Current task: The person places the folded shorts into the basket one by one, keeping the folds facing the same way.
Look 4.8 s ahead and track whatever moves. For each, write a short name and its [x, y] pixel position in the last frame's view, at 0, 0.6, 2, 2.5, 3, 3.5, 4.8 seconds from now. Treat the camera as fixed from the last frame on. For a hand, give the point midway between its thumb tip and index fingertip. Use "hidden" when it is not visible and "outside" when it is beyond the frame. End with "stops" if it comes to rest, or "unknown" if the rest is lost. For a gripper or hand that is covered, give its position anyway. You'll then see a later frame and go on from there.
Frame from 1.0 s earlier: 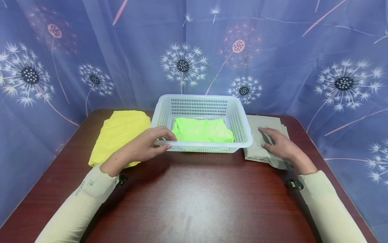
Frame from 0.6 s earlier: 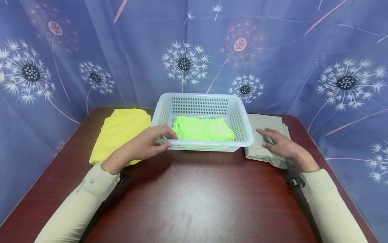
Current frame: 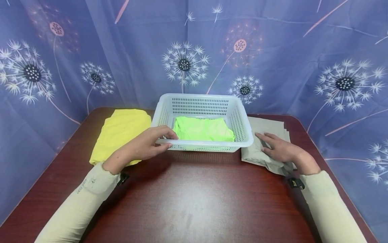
folded gray shorts: [266, 144] [266, 145] [263, 150] [262, 151] [262, 153] [262, 154] [261, 159]
right hand: [260, 142] [260, 144] [256, 146] [255, 147] [254, 149] [254, 151] [251, 151]

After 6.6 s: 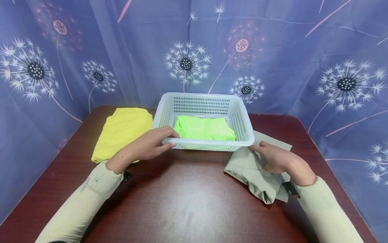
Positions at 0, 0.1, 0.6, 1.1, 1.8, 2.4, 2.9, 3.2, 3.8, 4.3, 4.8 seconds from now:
folded gray shorts: [259, 164] [259, 164] [259, 164] [258, 166] [257, 168] [253, 171] [251, 173] [249, 175] [246, 176] stops
right hand: [257, 158] [257, 158] [256, 160] [255, 161] [253, 161] [250, 162] [248, 163] [247, 164] [245, 165] stops

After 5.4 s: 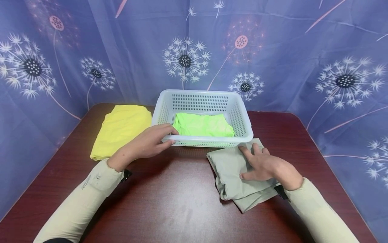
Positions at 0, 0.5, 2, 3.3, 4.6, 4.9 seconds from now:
folded gray shorts: [243, 173] [241, 174] [234, 175] [229, 176] [223, 177] [222, 177]
right hand: [243, 161] [241, 162] [234, 164] [229, 165] [224, 165] [222, 165]

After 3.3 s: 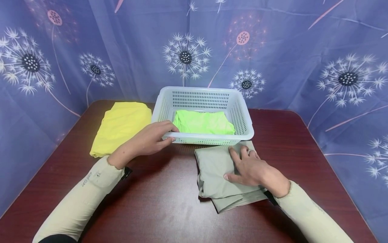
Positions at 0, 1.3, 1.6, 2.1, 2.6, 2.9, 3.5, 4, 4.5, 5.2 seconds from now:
folded gray shorts: [229, 174] [223, 175] [222, 175] [221, 175] [221, 175] [220, 175] [217, 175] [213, 175] [209, 176] [208, 176]
right hand: [230, 163] [224, 163] [223, 163] [221, 163] [221, 163] [221, 162] [218, 163] [215, 163] [211, 163] [210, 164]

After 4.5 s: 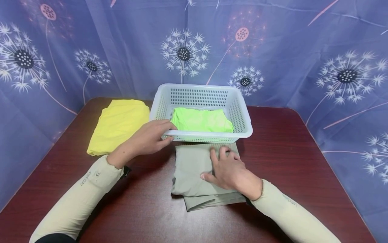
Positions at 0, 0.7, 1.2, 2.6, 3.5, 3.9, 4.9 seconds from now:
right hand: [209, 162] [208, 162] [207, 161] [209, 161] [214, 159] [218, 159] [226, 159]

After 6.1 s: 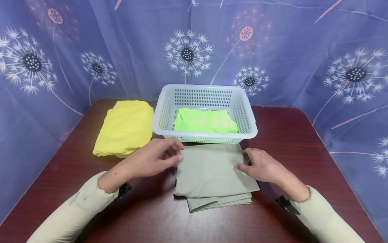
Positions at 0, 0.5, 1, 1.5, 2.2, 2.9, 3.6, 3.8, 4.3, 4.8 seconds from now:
right hand: [241, 162] [243, 165] [242, 166] [241, 164] [239, 164] [235, 161] [231, 164] [229, 165] [228, 162] [230, 162]

